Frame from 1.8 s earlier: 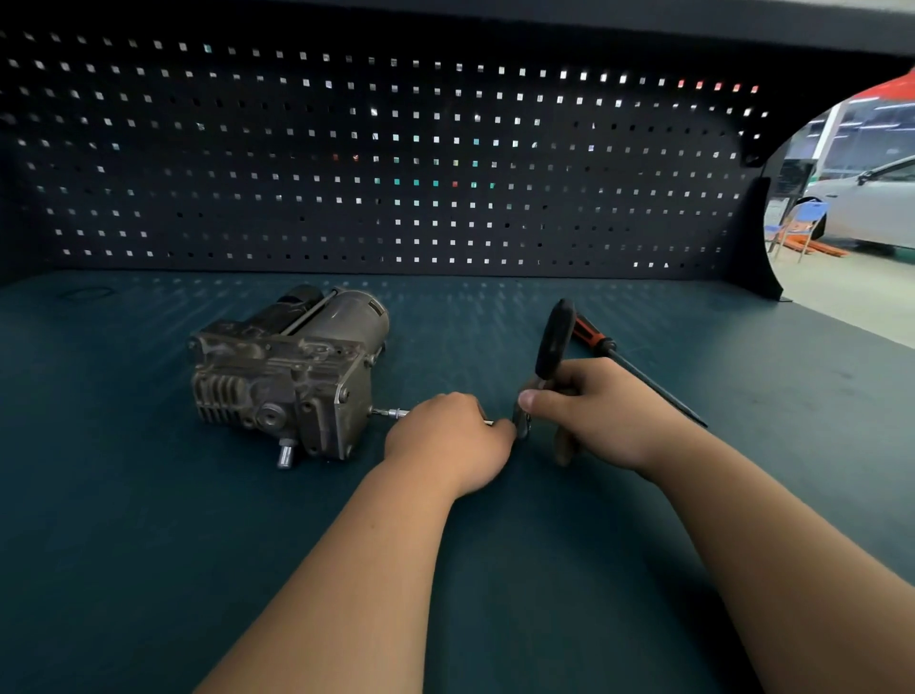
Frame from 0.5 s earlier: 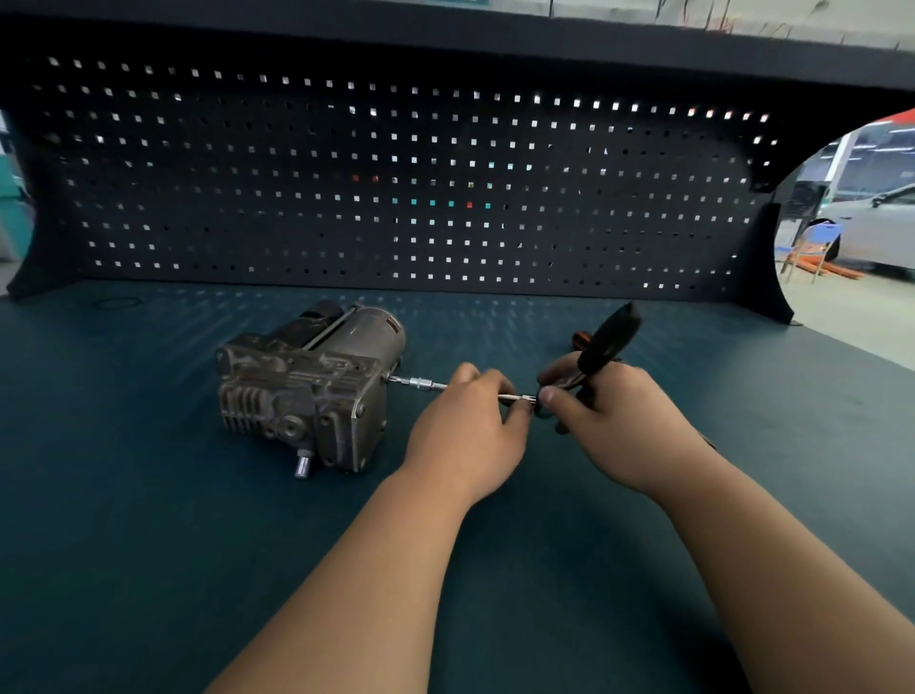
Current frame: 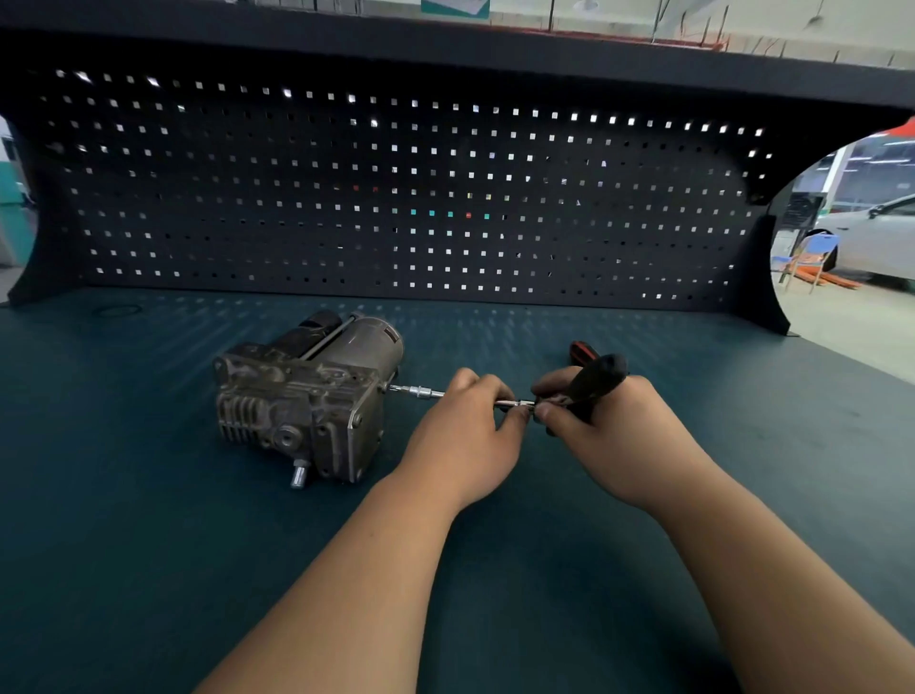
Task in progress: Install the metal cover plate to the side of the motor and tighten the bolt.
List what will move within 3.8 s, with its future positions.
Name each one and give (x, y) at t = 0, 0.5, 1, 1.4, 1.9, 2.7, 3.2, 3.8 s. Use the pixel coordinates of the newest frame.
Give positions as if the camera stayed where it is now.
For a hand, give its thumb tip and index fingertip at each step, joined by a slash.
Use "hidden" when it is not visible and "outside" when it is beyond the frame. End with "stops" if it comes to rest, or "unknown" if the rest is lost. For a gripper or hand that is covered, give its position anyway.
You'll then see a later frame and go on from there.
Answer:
black-handled ratchet wrench: (583, 388) (579, 398) (567, 337) (543, 376) (574, 350) (565, 327) (553, 350) (568, 404)
left hand: (528, 400)/(515, 406) (522, 402)/(510, 410) (524, 398)/(507, 404) (516, 413)/(504, 415) (519, 403)/(506, 401) (517, 389)/(506, 386) (521, 391)/(499, 411) (517, 386)/(494, 413)
right hand: (538, 404)/(531, 388) (534, 407)/(524, 392) (535, 372)/(538, 382) (523, 391)/(512, 415) (523, 404)/(525, 392) (528, 384)/(525, 384) (529, 382)/(519, 410) (521, 422)/(524, 396)

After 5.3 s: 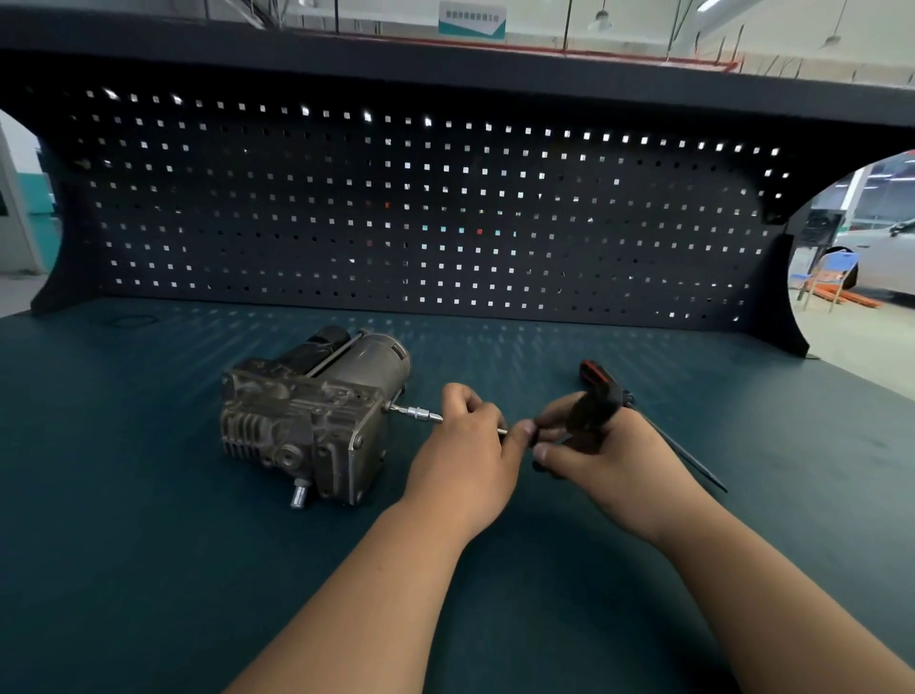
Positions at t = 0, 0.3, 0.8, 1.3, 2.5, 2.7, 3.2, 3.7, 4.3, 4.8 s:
black-handled ratchet wrench: (583, 416) (575, 391) (558, 393) (568, 376) (557, 381) (562, 358) (573, 372) (553, 387) (563, 357) (554, 378)
left hand: (525, 420)/(495, 444) (526, 410)/(500, 433) (517, 405)/(497, 445) (498, 386)/(492, 429) (506, 394)/(488, 425) (502, 383)/(486, 415) (499, 383)/(486, 417) (498, 386)/(489, 429) stops
right hand: (532, 449)/(536, 429) (529, 425)/(535, 424) (530, 395)/(517, 442) (515, 420)/(517, 414) (527, 392)/(520, 437) (519, 391)/(522, 412) (521, 394)/(522, 409) (525, 391)/(519, 424) (521, 375)/(530, 423) (513, 396)/(522, 417)

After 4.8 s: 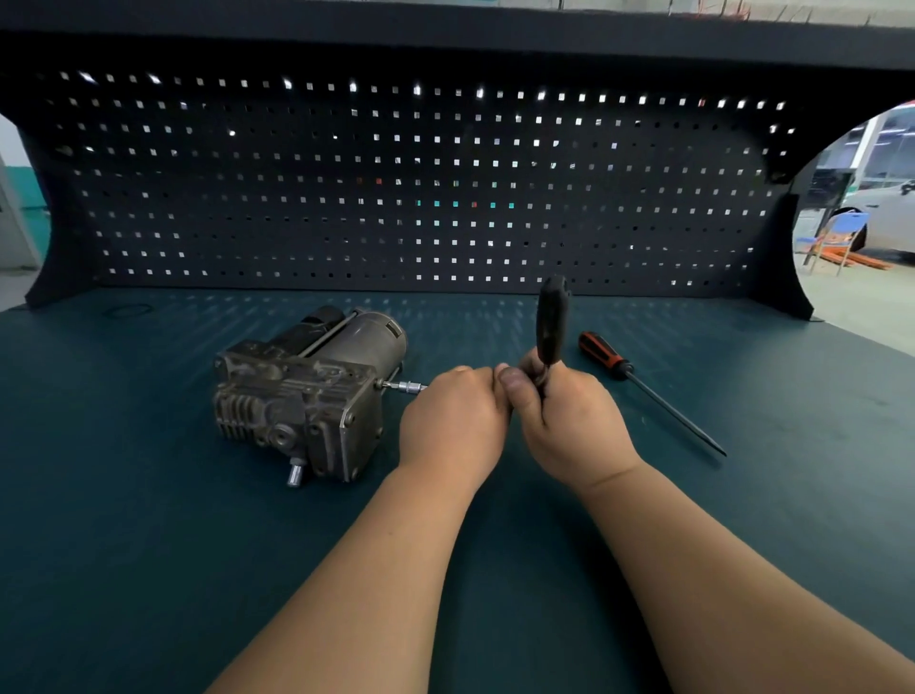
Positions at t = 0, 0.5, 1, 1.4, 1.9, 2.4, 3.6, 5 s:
black-handled ratchet wrench: (549, 348) (547, 355) (562, 352) (562, 331) (559, 347) (552, 379) (565, 350) (562, 361)
left hand: (497, 357)/(491, 400) (504, 362)/(496, 405) (498, 357)/(494, 400) (502, 362)/(494, 405) (499, 370)/(489, 415) (486, 374)/(493, 403) (482, 369)/(479, 394) (486, 365)/(481, 405)
right hand: (507, 368)/(518, 388) (529, 355)/(519, 400) (506, 374)/(511, 400) (521, 334)/(514, 381) (510, 362)/(518, 418) (498, 371)/(522, 387) (539, 368)/(552, 397) (530, 384)/(531, 396)

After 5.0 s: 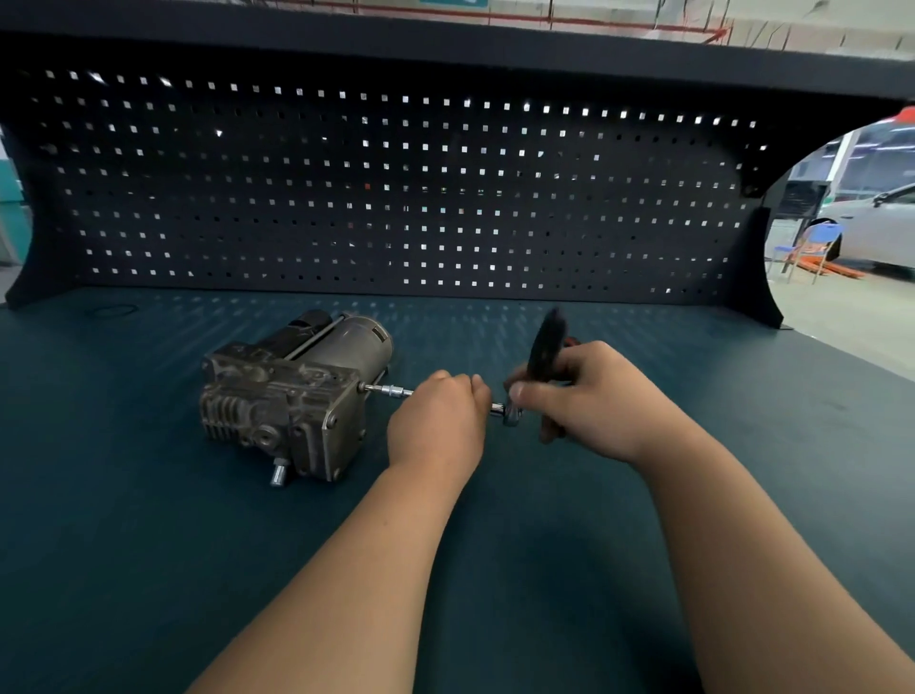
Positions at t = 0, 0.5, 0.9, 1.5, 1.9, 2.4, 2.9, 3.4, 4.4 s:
black-handled ratchet wrench: (539, 366) (541, 348) (531, 358) (532, 342) (529, 412) (529, 359) (526, 359) (524, 344) (527, 313)
left hand: (468, 369)/(463, 407) (465, 365)/(461, 405) (467, 371)/(461, 407) (467, 362)/(466, 400) (467, 361)/(463, 376) (360, 422)/(316, 358) (356, 414)/(325, 359) (358, 413)/(323, 356) (414, 389)/(409, 386)
right hand: (508, 387)/(509, 399) (519, 361)/(521, 383) (517, 355)/(506, 389) (490, 410)/(489, 404) (489, 417)/(498, 388) (493, 378)/(502, 427) (484, 388)/(483, 413) (475, 391)/(481, 381) (494, 382)/(484, 372)

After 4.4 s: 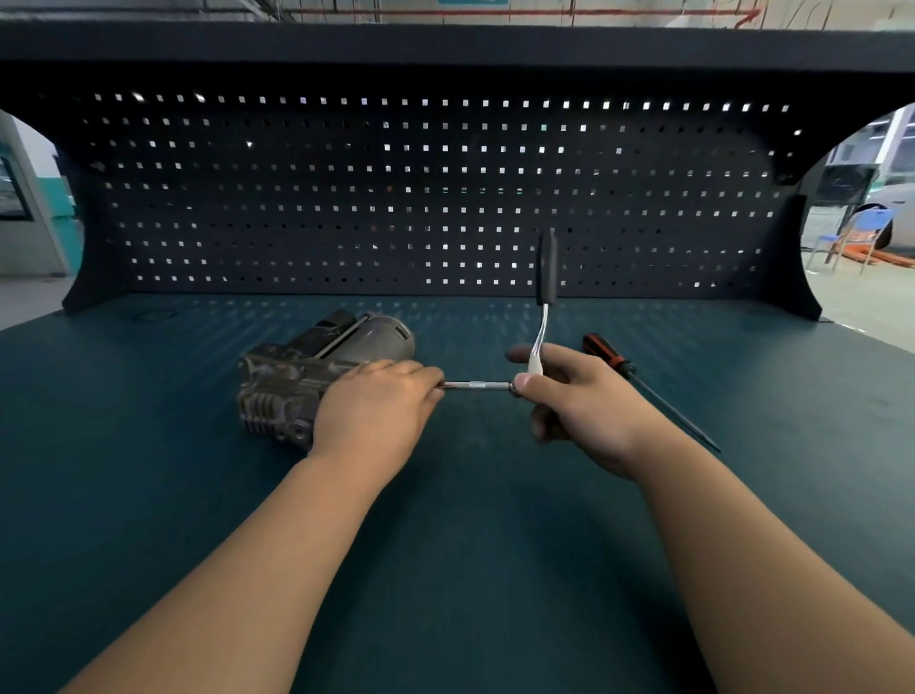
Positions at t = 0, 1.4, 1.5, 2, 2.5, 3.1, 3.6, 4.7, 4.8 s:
black-handled ratchet wrench: (545, 309) (547, 341) (548, 334) (553, 398) (554, 334) (538, 433) (540, 369) (521, 451) (519, 438)
chrome extension bar with bit: (457, 385) (461, 390) (461, 389) (460, 385) (459, 392) (459, 394) (430, 398) (446, 397) (444, 402)
left hand: (435, 385)/(430, 382) (443, 382)/(443, 379) (443, 381)/(443, 378) (442, 378)/(440, 378) (449, 386)/(444, 379) (451, 384)/(443, 377) (374, 398)/(355, 341) (411, 387)/(400, 374) (406, 395)/(387, 355)
right hand: (513, 378)/(503, 368) (520, 366)/(533, 408) (519, 368)/(533, 406) (516, 407)/(523, 385) (519, 367)/(513, 405) (488, 407)/(468, 379) (470, 403)/(461, 418) (479, 411)/(463, 400) (471, 414)/(464, 413)

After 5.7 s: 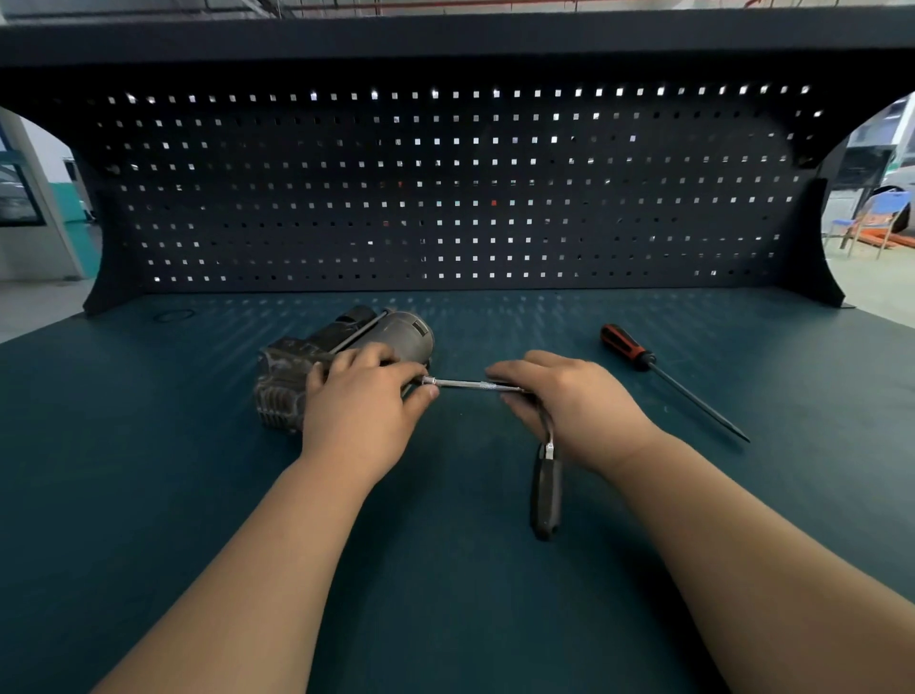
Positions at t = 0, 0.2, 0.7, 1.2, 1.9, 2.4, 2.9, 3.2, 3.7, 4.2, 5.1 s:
black-handled ratchet wrench: (549, 461) (544, 434) (562, 351) (561, 429) (544, 427) (544, 429) (544, 426) (551, 415) (590, 359) (527, 399) (604, 398)
chrome extension bar with bit: (469, 384) (468, 393) (457, 389) (475, 422) (464, 430) (462, 432) (460, 437) (458, 438) (485, 437) (496, 450) (428, 399)
left hand: (434, 378)/(425, 363) (423, 393)/(400, 324) (419, 398)/(398, 325) (351, 353)/(372, 329) (356, 351)/(381, 342) (349, 352)/(374, 347) (352, 354)/(377, 350) (345, 355)/(371, 349) (373, 345)/(376, 327) (529, 435)/(501, 462) (462, 389)/(447, 409)
right hand: (502, 389)/(485, 374) (494, 398)/(485, 404) (485, 384)/(478, 407) (516, 434)/(509, 442) (500, 437)/(506, 440) (492, 441)/(498, 446) (477, 444)/(523, 438) (482, 448)/(532, 454) (523, 406)/(529, 434) (524, 382)/(524, 428) (572, 328)/(570, 375)

